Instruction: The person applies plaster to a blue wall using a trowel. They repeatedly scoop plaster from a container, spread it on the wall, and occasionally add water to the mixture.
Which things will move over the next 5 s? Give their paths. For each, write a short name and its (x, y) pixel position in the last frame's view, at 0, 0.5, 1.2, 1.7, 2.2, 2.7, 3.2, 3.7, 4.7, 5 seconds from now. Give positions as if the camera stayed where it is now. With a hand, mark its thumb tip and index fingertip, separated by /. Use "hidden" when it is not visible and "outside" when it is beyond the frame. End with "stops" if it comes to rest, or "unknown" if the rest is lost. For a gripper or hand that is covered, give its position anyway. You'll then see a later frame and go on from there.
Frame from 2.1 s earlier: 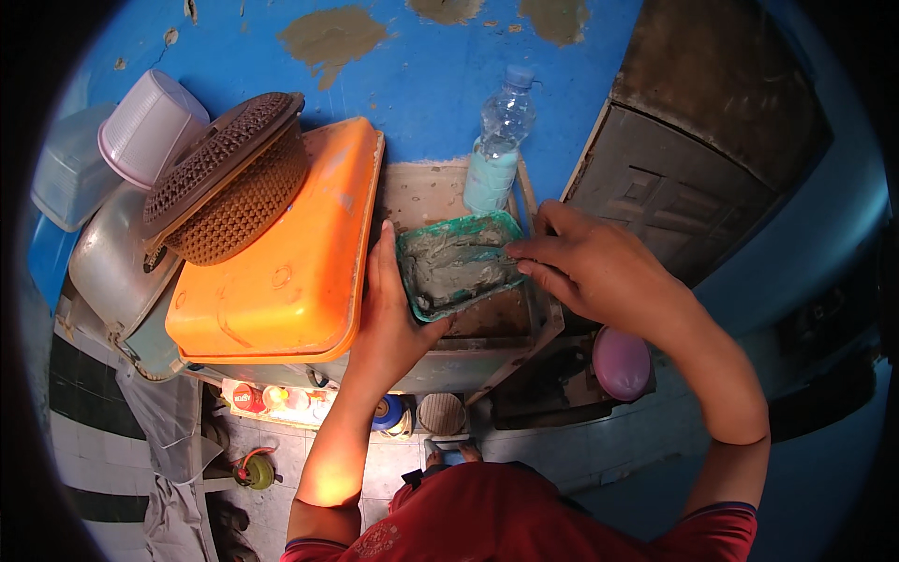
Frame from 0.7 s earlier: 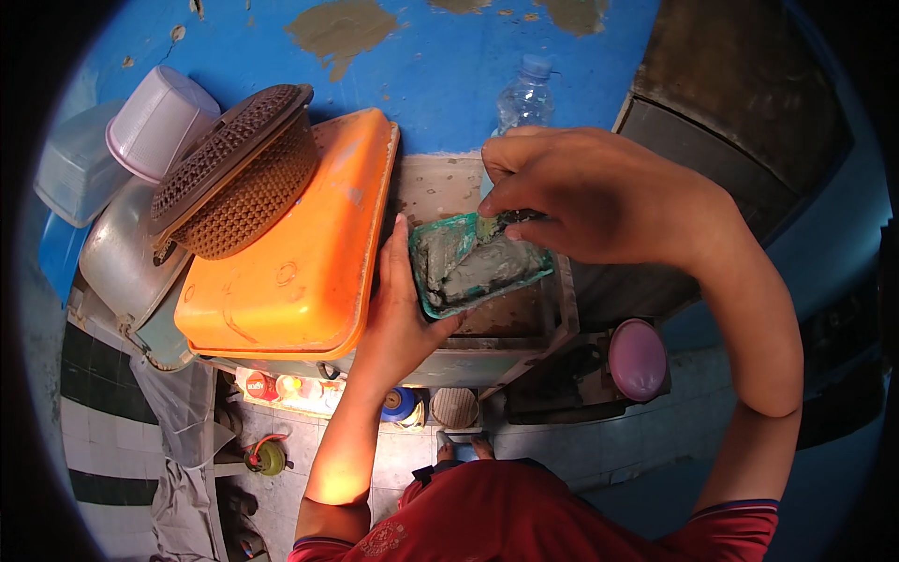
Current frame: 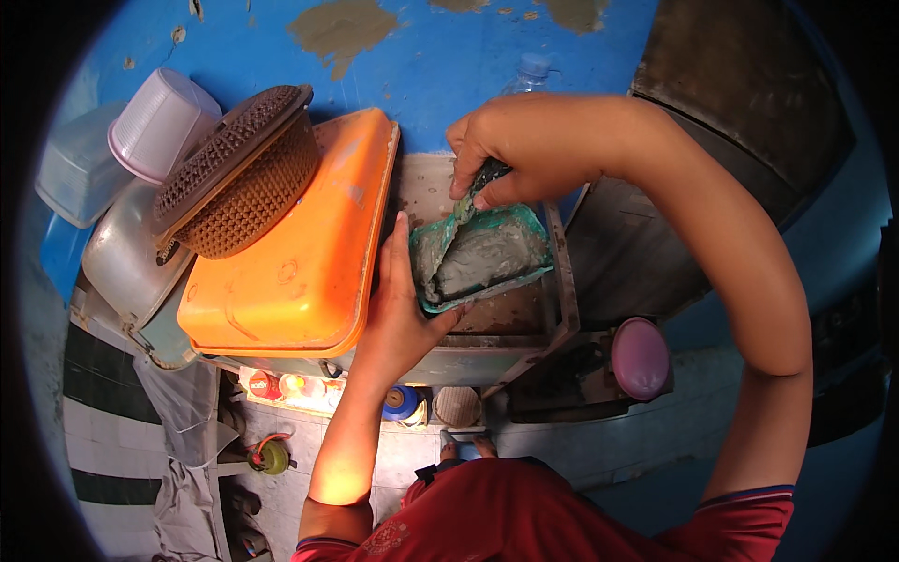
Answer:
small trowel with blue and black handle: (464, 208) (506, 220) (504, 244) (519, 244) (533, 236) (524, 225) (511, 274) (540, 305) stops
clear plastic water bottle: (525, 84) (525, 84) (525, 84) (525, 84) (525, 84) (525, 84) (525, 84) (525, 84) (470, 44) (443, 68)
blue bottle cap: (534, 65) (534, 65) (534, 65) (534, 65) (534, 65) (534, 65) (534, 65) (518, 20) outside outside
left hand: (459, 304)/(398, 212) (460, 305)/(397, 216) (463, 310)/(407, 215) (459, 313)/(411, 220) (461, 317)/(414, 220) (460, 316)/(412, 219) (462, 310)/(405, 217) (482, 298)/(392, 218) (522, 114)/(390, 25) (482, 109)/(407, 11)
right hand: (488, 206)/(463, 192) (524, 211)/(509, 199) (541, 258)/(546, 251) (556, 241)/(572, 244) (560, 237)/(561, 224) (564, 237)/(563, 224) (535, 300)/(534, 276) (520, 59)/(566, 53) outside outside

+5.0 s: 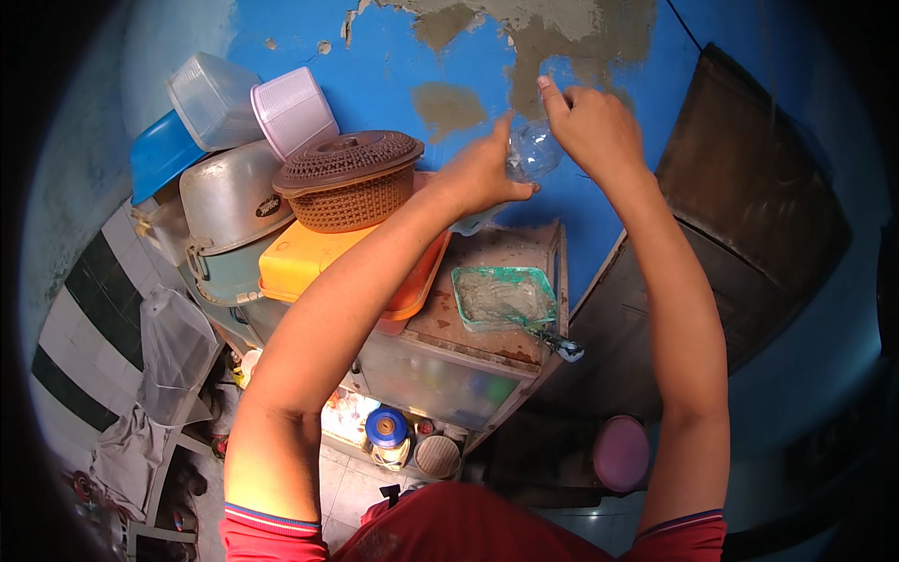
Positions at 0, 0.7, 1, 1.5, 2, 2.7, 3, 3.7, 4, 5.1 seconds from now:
clear plastic water bottle: (520, 162) (523, 181) (522, 202) (523, 214) (520, 228) (516, 245) (513, 250) (513, 251) (512, 249) (515, 242)
blue bottle cap: (556, 72) (599, 209) (585, 242) (556, 262) (546, 279) hidden hidden hidden hidden (553, 263)
left hand: (533, 194)/(502, 112) (521, 212)/(543, 144) (509, 226)/(547, 174) (504, 230)/(546, 196) (498, 237)/(543, 212) (493, 244)/(533, 227) (492, 246)/(528, 234) (491, 246)/(527, 234) (488, 248)/(527, 233) (491, 254)/(530, 226)
right hand: (547, 89)/(564, 112) (606, 185)/(595, 198) (583, 218)/(572, 238) (545, 242)/(536, 258) (532, 261)/(527, 274) (527, 283)/(525, 287) (528, 291)/(528, 295) (531, 289)/(531, 294) (530, 284)/(527, 285) (537, 271)/(535, 275)

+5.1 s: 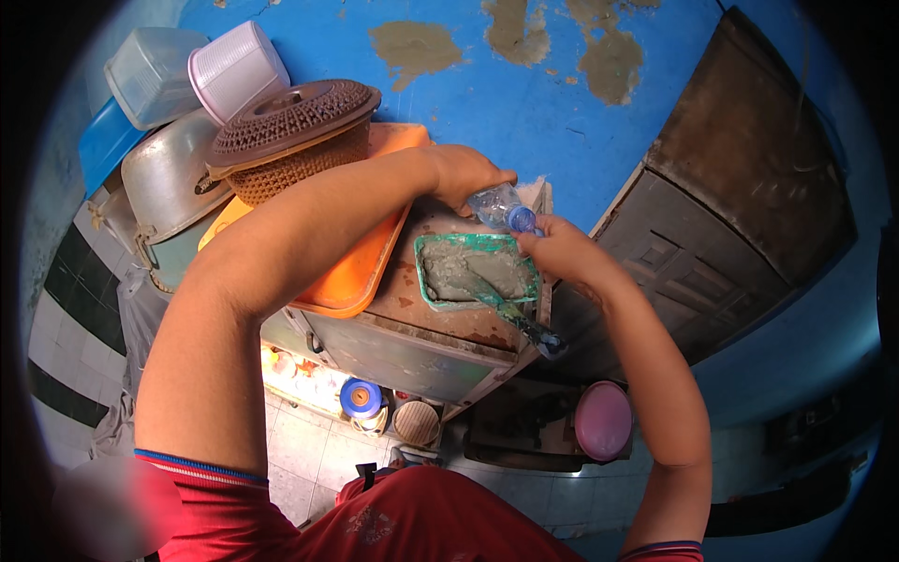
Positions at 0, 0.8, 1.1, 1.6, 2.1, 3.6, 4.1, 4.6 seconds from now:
small trowel with blue and black handle: (521, 322) (521, 322) (521, 322) (521, 322) (501, 293) (529, 270) (504, 264) (487, 253)
green plastic plaster container: (475, 271) (475, 271) (475, 271) (475, 271) (475, 271) (476, 271) (472, 270) (456, 270)
clear plastic water bottle: (492, 204) (512, 164) (517, 167) (496, 178) (506, 189) (496, 169) stops
blue bottle cap: (535, 232) (562, 116) (560, 118) (524, 116) (542, 117) stops
left hand: (463, 217)/(509, 186) (519, 192)/(525, 148) (525, 194)/(529, 152) (522, 190)/(515, 157) (556, 174)/(495, 129) (466, 311)/(419, 228) (467, 315)/(422, 230) (454, 313)/(420, 224)
right hand: (516, 240)/(513, 244) (560, 130)/(565, 103) (548, 132)/(556, 112) (519, 164)/(552, 155) (520, 326)/(517, 300) (520, 269)/(547, 256) (496, 273)/(519, 261) (464, 264)/(489, 245)

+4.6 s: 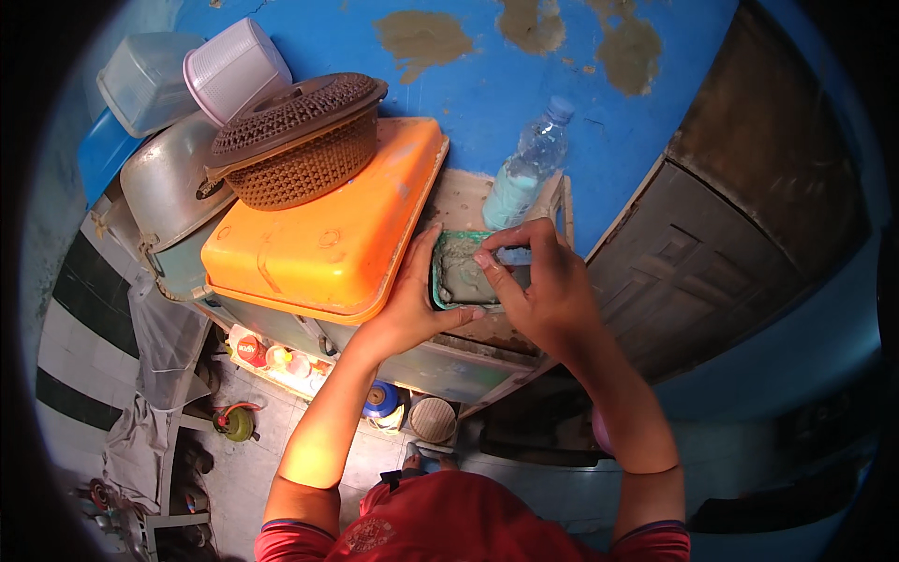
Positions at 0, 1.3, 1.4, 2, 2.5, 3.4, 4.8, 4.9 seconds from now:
small trowel with blue and black handle: (508, 257) (507, 211) (507, 208) (481, 224) (522, 235) (506, 235) (489, 254) (510, 250)
green plastic plaster container: (473, 270) (494, 273) (494, 273) (480, 274) (488, 273) stops
right hand: (483, 265)/(509, 245) (497, 198)/(530, 181) (496, 196)/(528, 178) (456, 238)/(478, 201) (499, 232)/(530, 209) (519, 224)/(539, 194) (509, 248)/(512, 218) (529, 240)/(537, 210)

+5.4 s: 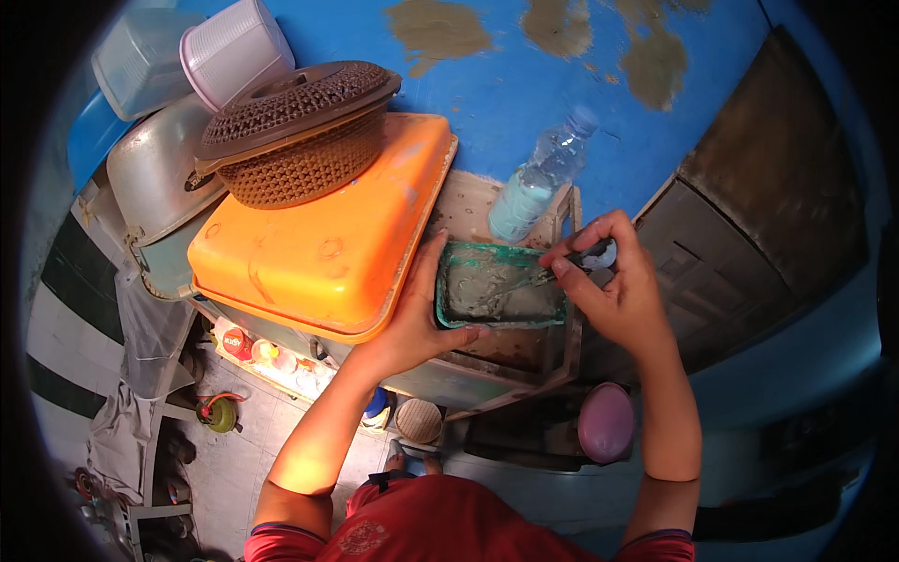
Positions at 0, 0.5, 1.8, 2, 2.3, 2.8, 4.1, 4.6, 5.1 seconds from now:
small trowel with blue and black handle: (548, 274) (567, 295) (562, 279) (554, 280) (555, 279) (581, 294) (573, 303) (555, 301) (553, 294)
right hand: (555, 264)/(579, 243) (578, 306)/(601, 293) (577, 274)/(600, 264) (564, 272)/(586, 258) (559, 275)/(573, 266) (607, 263)/(605, 283) (627, 274)/(610, 278) (599, 269)/(582, 284) (584, 299)/(582, 288)

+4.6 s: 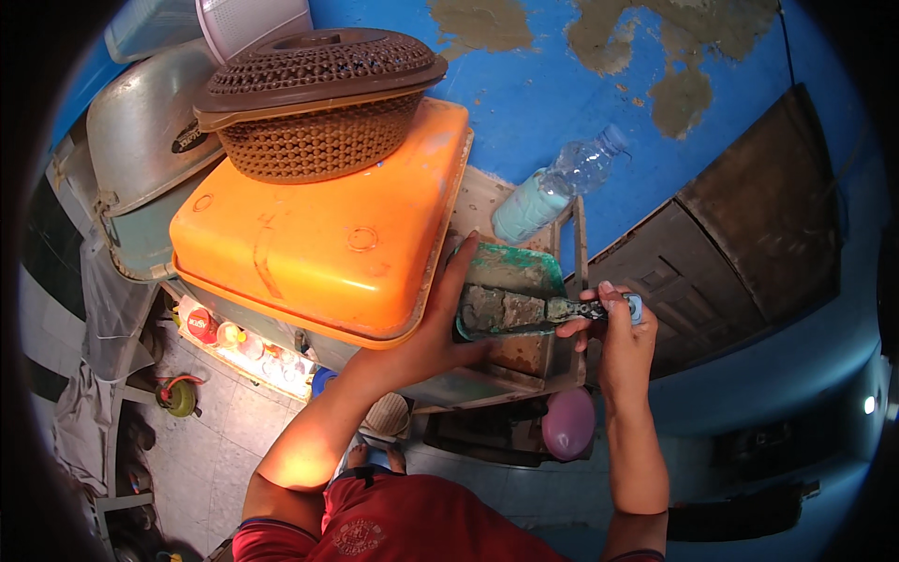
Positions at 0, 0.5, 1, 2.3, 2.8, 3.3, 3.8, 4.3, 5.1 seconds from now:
small trowel with blue and black handle: (562, 309) (565, 303) (557, 333) (578, 321) (566, 360) (559, 392) (629, 348) (594, 341) (570, 318)
left hand: (486, 343)/(473, 234) (482, 341)/(467, 235) (485, 343)/(468, 237) (485, 341)/(467, 234) (487, 339)/(464, 234) (484, 335)/(451, 232) (485, 340)/(463, 237) stops
right hand: (609, 282)/(588, 295) (597, 311)/(592, 299) (565, 372)/(572, 337) (595, 355)/(591, 330) (573, 401)/(571, 373) (569, 442)/(565, 421) (655, 372)/(650, 351) (632, 355)/(620, 336) (595, 328)/(588, 309)

